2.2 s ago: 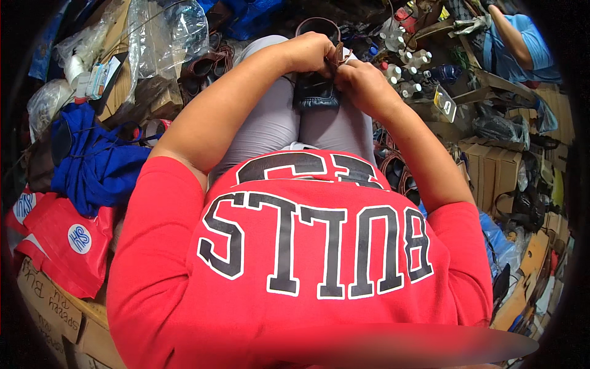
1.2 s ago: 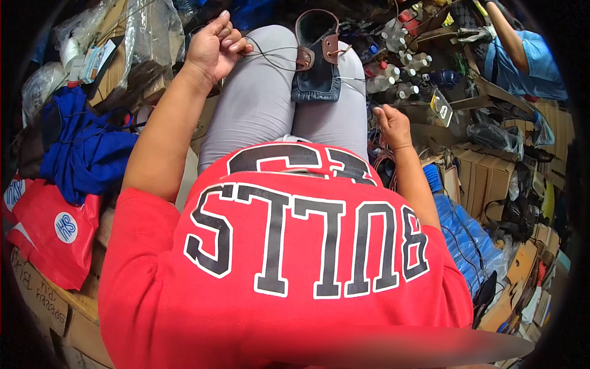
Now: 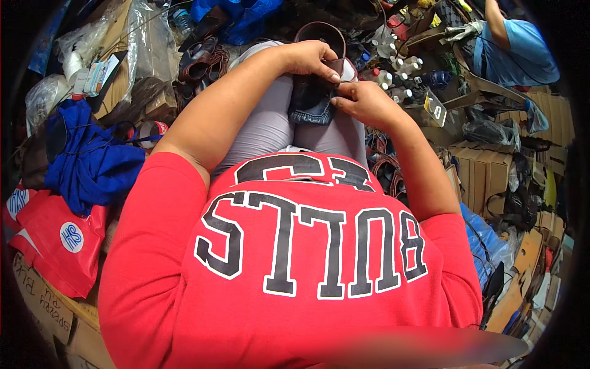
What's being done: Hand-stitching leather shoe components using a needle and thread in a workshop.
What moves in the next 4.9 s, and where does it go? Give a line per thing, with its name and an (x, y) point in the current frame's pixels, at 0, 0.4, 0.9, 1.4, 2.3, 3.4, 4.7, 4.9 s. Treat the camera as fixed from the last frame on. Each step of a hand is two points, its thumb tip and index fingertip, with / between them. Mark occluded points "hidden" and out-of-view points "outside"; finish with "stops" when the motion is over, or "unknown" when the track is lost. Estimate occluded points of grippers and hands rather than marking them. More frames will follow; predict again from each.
needle with black thread: (337, 92) (347, 108) (341, 99) (340, 92) (330, 94) (332, 92) (330, 95) (337, 90)
left hand: (336, 84)/(328, 73) (329, 85)/(331, 77) (328, 87)/(327, 80) (328, 88)/(331, 80) (292, 93)/(302, 88) (300, 87)/(311, 87) (319, 94)/(322, 86) (304, 86)/(305, 80)
right hand: (333, 101)/(344, 103) (356, 112)/(355, 110) (353, 106)/(346, 97) (350, 101)/(341, 94) (343, 111)/(334, 96) (347, 98)/(336, 94) (333, 98)/(335, 95) (344, 93)/(346, 93)

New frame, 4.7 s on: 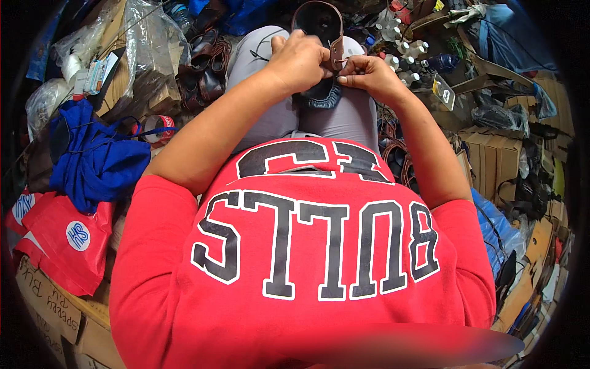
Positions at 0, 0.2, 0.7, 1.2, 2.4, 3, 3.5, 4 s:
needle with black thread: (337, 77) (345, 71) (354, 73) (346, 71) (354, 74) (355, 81) (349, 73) (343, 75)
left hand: (327, 77)/(329, 68) (310, 68)/(311, 62) (312, 73)/(313, 72) (254, 51)/(258, 39) (319, 83)/(328, 85) (278, 54)/(285, 25) (337, 70)/(337, 54) (325, 75)/(333, 68)
right hand: (341, 80)/(342, 77) (352, 75)/(354, 75) (374, 71)/(377, 71) (362, 72)/(362, 69) (383, 60)/(377, 66) (387, 83)/(384, 75) (356, 78)/(353, 72) (355, 83)/(350, 80)

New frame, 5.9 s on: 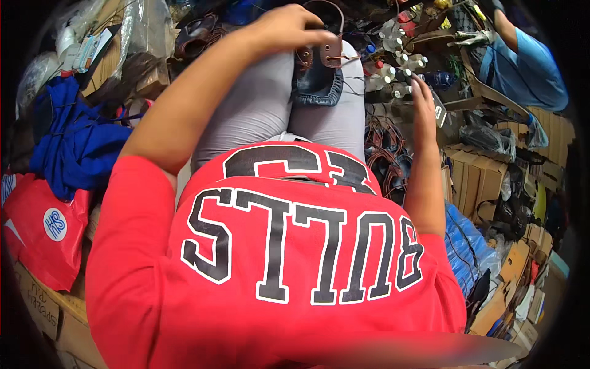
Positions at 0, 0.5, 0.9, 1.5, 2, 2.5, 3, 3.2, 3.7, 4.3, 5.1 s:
needle with black thread: (360, 81) (351, 94) (359, 104) (348, 82) (347, 76) (343, 78) (344, 78) (342, 77) stops
left hand: (320, 25)/(308, 25) (338, 62)/(338, 53) (327, 63)/(337, 52) (334, 70)/(336, 65) (336, 72)/(337, 67) (332, 74)/(332, 65) (334, 72)/(340, 63) (324, 61)/(332, 50) (286, 76)/(301, 72) (308, 76)/(318, 75) (309, 73)/(317, 70)
right hand: (419, 87)/(417, 81) (353, 95)/(367, 101) (376, 100)/(377, 103) (362, 92)/(356, 83) (361, 85)/(353, 78) (352, 89)/(347, 81) (352, 89)/(348, 80) (348, 87)/(345, 76) (348, 97)/(342, 83) (355, 87)/(343, 76) (359, 89)/(343, 78)

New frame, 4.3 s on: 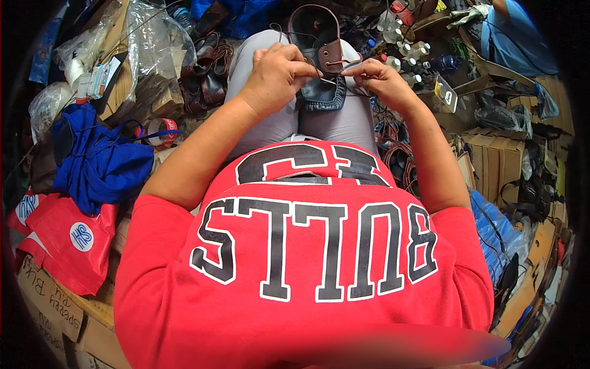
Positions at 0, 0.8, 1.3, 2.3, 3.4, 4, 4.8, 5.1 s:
needle with black thread: (338, 76) (339, 75) (339, 74) (343, 75) (352, 78) (344, 75) (350, 76) (351, 80)
left hand: (310, 78)/(318, 75) (310, 75)/(317, 71) (317, 79)/(319, 76) (322, 78)/(323, 66) (316, 78)/(318, 72) (310, 77)/(317, 73) (319, 76)/(331, 78) (66, 93)/(67, 81)
right hand: (357, 82)/(344, 73) (361, 83)/(344, 75) (354, 83)/(343, 75) (349, 83)/(343, 70) (359, 90)/(362, 88) (356, 75)/(354, 72) (385, 48)/(377, 53) (437, 118)/(435, 113)

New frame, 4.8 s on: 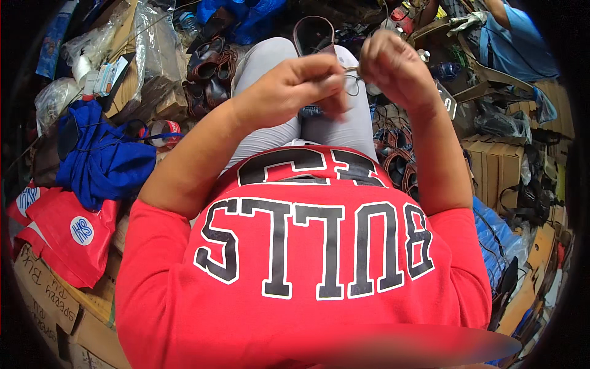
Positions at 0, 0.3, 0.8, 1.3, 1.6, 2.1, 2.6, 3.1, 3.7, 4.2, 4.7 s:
black and brown leather shoe upper: (317, 61) (317, 61) (322, 72) (323, 71) (322, 72) (322, 72) (319, 70) (299, 66) (299, 66) (299, 66) (303, 70)
needle with black thread: (351, 81) (352, 86) (350, 76) (346, 82) (345, 84) (337, 75) (338, 82) (350, 78) (345, 83) (350, 85) (347, 77)
left hand: (321, 80)/(333, 83) (74, 85)/(76, 74) (314, 69)/(320, 47) (333, 80)/(335, 67) (328, 81)/(335, 73) (320, 81)/(328, 75) (320, 65)/(323, 51) (247, 80)/(243, 69) (233, 33)/(242, 53) (206, 33)/(212, 47) (330, 52)/(322, 51)
right hand: (386, 54)/(377, 59) (437, 125)/(435, 121) (363, 82)/(359, 76) (354, 86)/(349, 81) (356, 93)/(349, 84) (351, 87)/(345, 88) (347, 86)/(344, 83) (428, 89)/(412, 78) (358, 91)/(365, 98) (414, 92)/(399, 90) (352, 70)/(350, 81)

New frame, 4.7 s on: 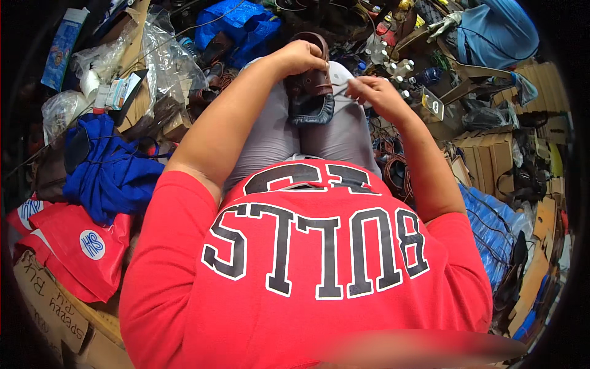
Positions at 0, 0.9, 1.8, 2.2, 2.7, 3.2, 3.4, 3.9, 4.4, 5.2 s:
needle with black thread: (345, 89) (344, 94) (351, 91) (349, 93) (348, 93) (347, 91) (345, 92) (345, 94) (340, 93) (274, 101)
left hand: (327, 69)/(320, 69) (332, 90)/(327, 84) (337, 92)/(335, 83) (334, 89)/(341, 85) (335, 90)/(340, 86) (333, 91)/(337, 89) (332, 91)/(337, 88) (332, 92)/(338, 88) (331, 92)/(338, 86) (75, 105)/(76, 83)
right hand: (349, 83)/(348, 93) (356, 101)/(351, 94) (354, 95)/(348, 90) (354, 96)/(350, 92) (353, 95)/(350, 92) (359, 95)/(351, 90) (356, 95)/(349, 90) (353, 97)/(348, 94) (349, 95)/(345, 93) (345, 93)/(338, 70)

